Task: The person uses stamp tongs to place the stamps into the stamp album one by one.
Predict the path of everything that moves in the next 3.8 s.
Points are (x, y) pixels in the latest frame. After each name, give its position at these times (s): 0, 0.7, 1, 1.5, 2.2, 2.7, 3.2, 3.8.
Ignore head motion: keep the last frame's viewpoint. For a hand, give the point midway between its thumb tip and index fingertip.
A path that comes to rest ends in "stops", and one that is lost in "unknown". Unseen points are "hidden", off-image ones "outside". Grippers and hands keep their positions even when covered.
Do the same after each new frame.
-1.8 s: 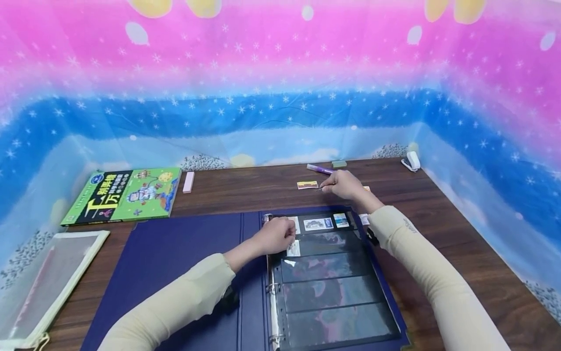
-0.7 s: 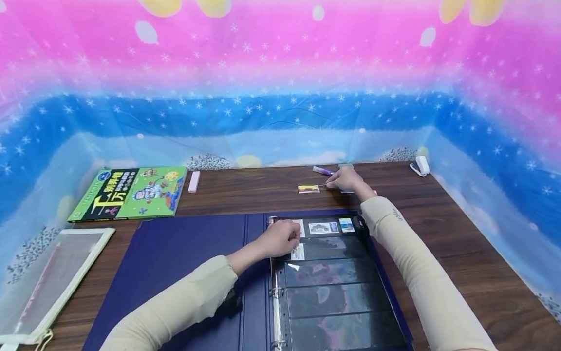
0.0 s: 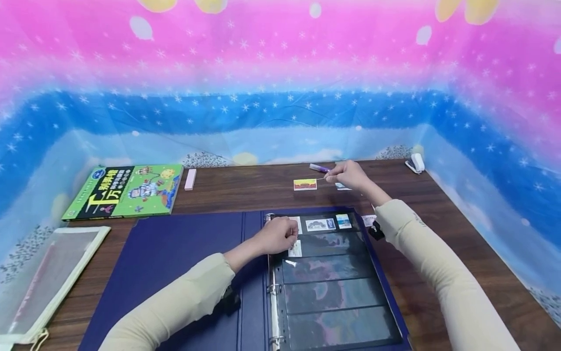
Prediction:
metal stamp tongs: (322, 178) (333, 229) (334, 230) (332, 235) (338, 219) (368, 206) (385, 211) (383, 214)
yellow and red wide stamp: (305, 184) (315, 237) (316, 240) (316, 243) stops
left hand: (289, 235) (289, 234) (289, 234) (289, 234) (289, 235) (290, 235) (299, 236) (301, 235)
right hand: (319, 179) (329, 223) (329, 226) (329, 229) (333, 216) (363, 203) (377, 210) (375, 211)

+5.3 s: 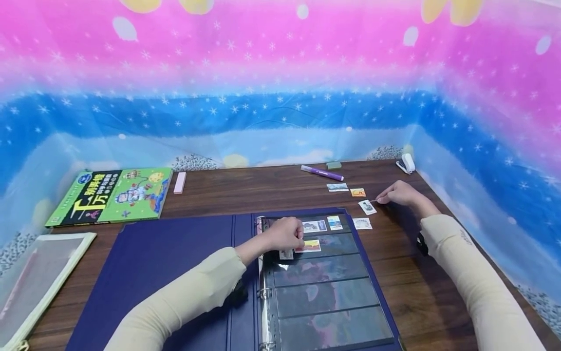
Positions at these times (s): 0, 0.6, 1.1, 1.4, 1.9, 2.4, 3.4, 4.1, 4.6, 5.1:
metal stamp tongs: (374, 201) (371, 201) (350, 199) (340, 215) (343, 230) (342, 232) (363, 212) (376, 217) (373, 217) (360, 209)
white stamp with dark figure: (367, 207) (365, 208) (340, 206) (329, 223) (331, 238) (333, 242) stops
pale white-gray stamp: (362, 223) (362, 223) (362, 223) (362, 223) (362, 223) (362, 223) (362, 223) (362, 223) (362, 222) (346, 215)
left hand: (294, 239) (295, 240) (300, 238) (301, 237) (301, 237) (301, 238) (299, 243) (284, 265) stops
right hand: (368, 198) (365, 198) (345, 197) (334, 214) (338, 227) (337, 228) (358, 209) (368, 215) (367, 214) (355, 208)

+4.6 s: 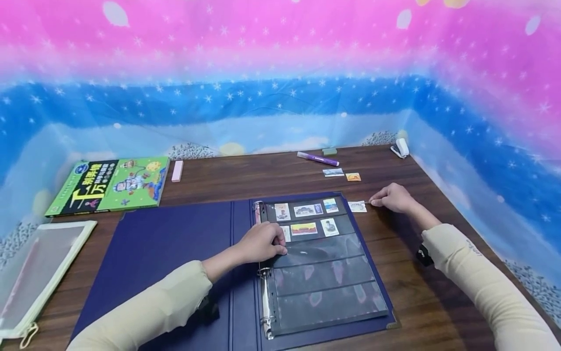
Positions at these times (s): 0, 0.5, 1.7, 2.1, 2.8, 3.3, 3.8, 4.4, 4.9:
metal stamp tongs: (368, 202) (355, 194) (330, 218) (328, 218) (311, 236) (307, 238) (307, 242) (306, 244) (307, 240)
pale white-gray stamp: (357, 207) (340, 199) (315, 224) (313, 226) (302, 245) (297, 247) (295, 251) (295, 255) (295, 256)
left hand: (280, 247) (281, 245) (296, 245) (295, 243) (288, 241) stops
right hand: (362, 200) (350, 193) (324, 216) (322, 217) (309, 231) (305, 235) (304, 236) (302, 239) (305, 233)

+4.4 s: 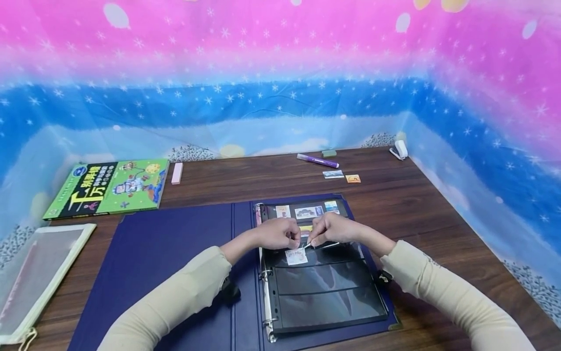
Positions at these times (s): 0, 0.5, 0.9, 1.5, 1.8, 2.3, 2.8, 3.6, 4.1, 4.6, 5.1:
metal stamp tongs: (307, 246) (308, 241) (322, 199) (356, 173) (364, 175) (364, 178) (364, 173) (334, 221) (333, 236) stops
orange stamp: (353, 178) (353, 178) (353, 178) (353, 178) (353, 178) (353, 178) (352, 176) (321, 228) (320, 242) (320, 245) (321, 251)
right hand: (303, 240) (306, 235) (319, 198) (348, 173) (356, 175) (357, 178) (359, 173) (330, 218) (329, 231) stops

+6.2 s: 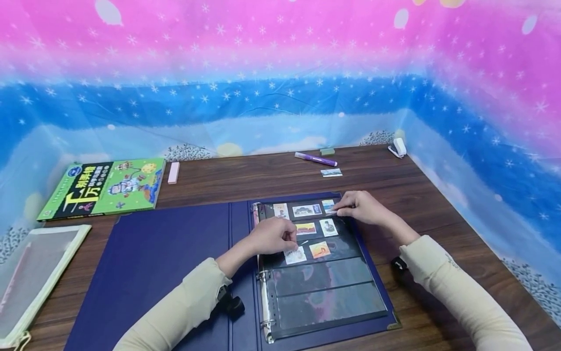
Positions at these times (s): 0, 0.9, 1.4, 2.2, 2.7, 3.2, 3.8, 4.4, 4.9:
metal stamp tongs: (332, 213) (347, 172) (344, 172) (343, 172) (335, 172) (331, 191) (342, 225) (353, 231) (354, 226)
pale blue landscape stamp: (331, 173) (331, 173) (331, 173) (328, 171) (318, 172) (315, 195) (325, 232) (337, 237) (339, 233)
left hand: (289, 244) (288, 244) (288, 244) (289, 244) (289, 243) (298, 249) (295, 269) (296, 270) (302, 257)
right hand: (327, 209) (342, 171) (338, 170) (339, 172) (331, 171) (328, 191) (337, 222) (348, 227) (349, 223)

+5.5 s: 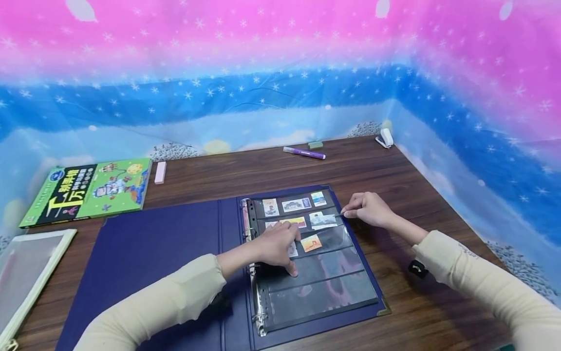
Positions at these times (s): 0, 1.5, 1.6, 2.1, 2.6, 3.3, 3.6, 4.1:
metal stamp tongs: (338, 214) (345, 222) (346, 220) (341, 213) (333, 221) (325, 238) (321, 244) (319, 251)
pale blue landscape stamp: (324, 221) (331, 231) (331, 231) (326, 224) (316, 231) (310, 246) (306, 257) (305, 265)
left hand: (292, 253) (294, 252) (294, 252) (295, 253) (291, 271) (290, 268) (288, 257) (289, 255)
right hand: (335, 211) (340, 216) (340, 216) (336, 209) (329, 217) (321, 233) (316, 240) (314, 245)

